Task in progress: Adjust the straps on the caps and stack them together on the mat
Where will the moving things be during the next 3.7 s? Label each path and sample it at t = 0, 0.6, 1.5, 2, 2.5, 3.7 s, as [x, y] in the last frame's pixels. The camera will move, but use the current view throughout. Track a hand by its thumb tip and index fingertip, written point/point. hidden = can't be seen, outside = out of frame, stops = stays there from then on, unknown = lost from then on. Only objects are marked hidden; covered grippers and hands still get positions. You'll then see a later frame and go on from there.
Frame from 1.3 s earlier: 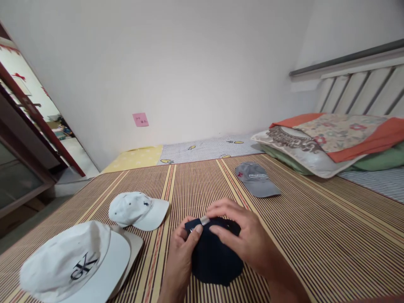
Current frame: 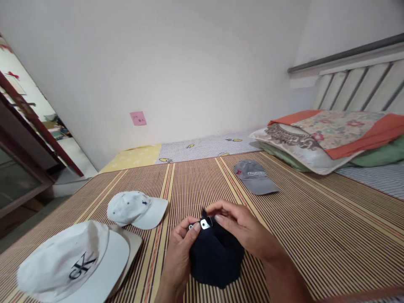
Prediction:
navy blue baseball cap: [216, 253] [206, 246] [227, 225] [175, 191] [134, 209] [132, 209]
gray baseball cap: [255, 177] [255, 177] [255, 177] [255, 177] [255, 177] [242, 180]
left hand: [201, 222]/[201, 227] [179, 215]/[179, 217] [211, 248]/[215, 230] [167, 216]/[164, 207] [152, 227]/[153, 218] [175, 224]/[175, 219]
right hand: [214, 217]/[206, 216] [217, 213]/[210, 206] [260, 185]/[251, 181] [253, 185]/[247, 183] [238, 189]/[233, 189] [253, 197]/[260, 200]

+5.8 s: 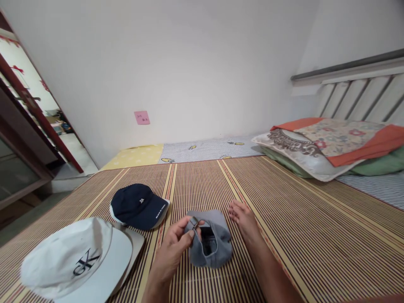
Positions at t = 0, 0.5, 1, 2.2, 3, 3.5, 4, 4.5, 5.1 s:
gray baseball cap: [210, 240] [217, 253] stops
left hand: [197, 228]/[199, 222] [210, 231]/[203, 231] [202, 225]/[197, 230] [209, 225]/[203, 234] [206, 225]/[201, 232] [211, 227]/[204, 235] [211, 227]/[205, 232] [210, 225]/[209, 227] [213, 226]/[210, 227]
right hand: [230, 205]/[231, 202] [211, 234]/[203, 218] [214, 233]/[211, 224] [214, 233]/[208, 226] [214, 231]/[209, 223] [215, 235]/[210, 227] [215, 232]/[208, 225] [217, 225]/[211, 219] [218, 219]/[214, 220]

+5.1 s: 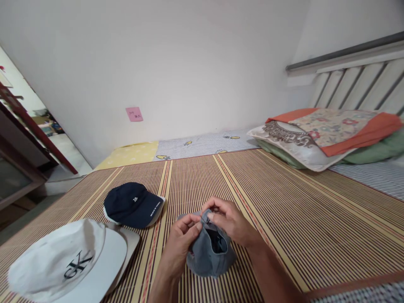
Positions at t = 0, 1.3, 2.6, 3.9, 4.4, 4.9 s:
gray baseball cap: [209, 248] [208, 247] [201, 239] [215, 229] [220, 240] [228, 226]
left hand: [204, 223]/[202, 224] [198, 219]/[198, 225] [180, 210]/[178, 213] [197, 223]/[201, 213] [210, 230]/[213, 220] [205, 243]/[209, 234]
right hand: [209, 215]/[205, 216] [207, 229]/[198, 202] [213, 238]/[204, 220] [229, 188]/[225, 194] [212, 215]/[208, 205] [238, 185]/[238, 185]

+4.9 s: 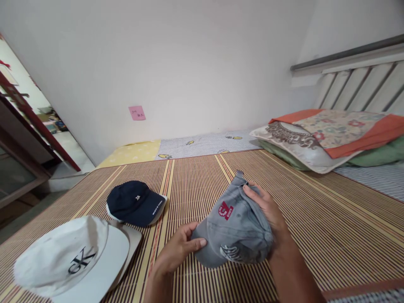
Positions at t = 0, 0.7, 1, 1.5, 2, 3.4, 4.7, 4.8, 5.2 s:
gray baseball cap: [234, 226] [201, 194] [133, 193] [133, 204] [134, 203] [125, 205] stops
left hand: [208, 243]/[212, 234] [177, 218]/[176, 212] [142, 219]/[136, 216] [149, 222]/[150, 215] [151, 220]/[149, 213] [173, 215]/[176, 215] [189, 223]/[185, 213] stops
right hand: [243, 185]/[242, 185] [248, 189]/[231, 178] [233, 192]/[221, 186] [224, 196]/[216, 194] [223, 195]/[217, 195] [219, 208]/[216, 203] [297, 234]/[300, 219] [298, 235]/[300, 220] [301, 236]/[302, 222]

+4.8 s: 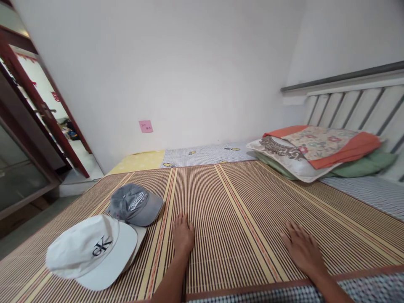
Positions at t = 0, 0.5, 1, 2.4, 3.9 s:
left hand: [190, 222]/[186, 214] [190, 223]/[186, 214] [190, 247]/[187, 230] [216, 290]/[213, 259] [209, 288]/[209, 258]

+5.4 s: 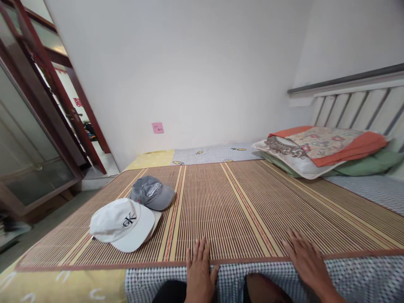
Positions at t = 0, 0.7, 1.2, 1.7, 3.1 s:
right hand: [285, 244]/[286, 230] [284, 268]/[287, 249] [287, 268]/[277, 258] [260, 236]/[260, 252] [226, 184]/[222, 198]

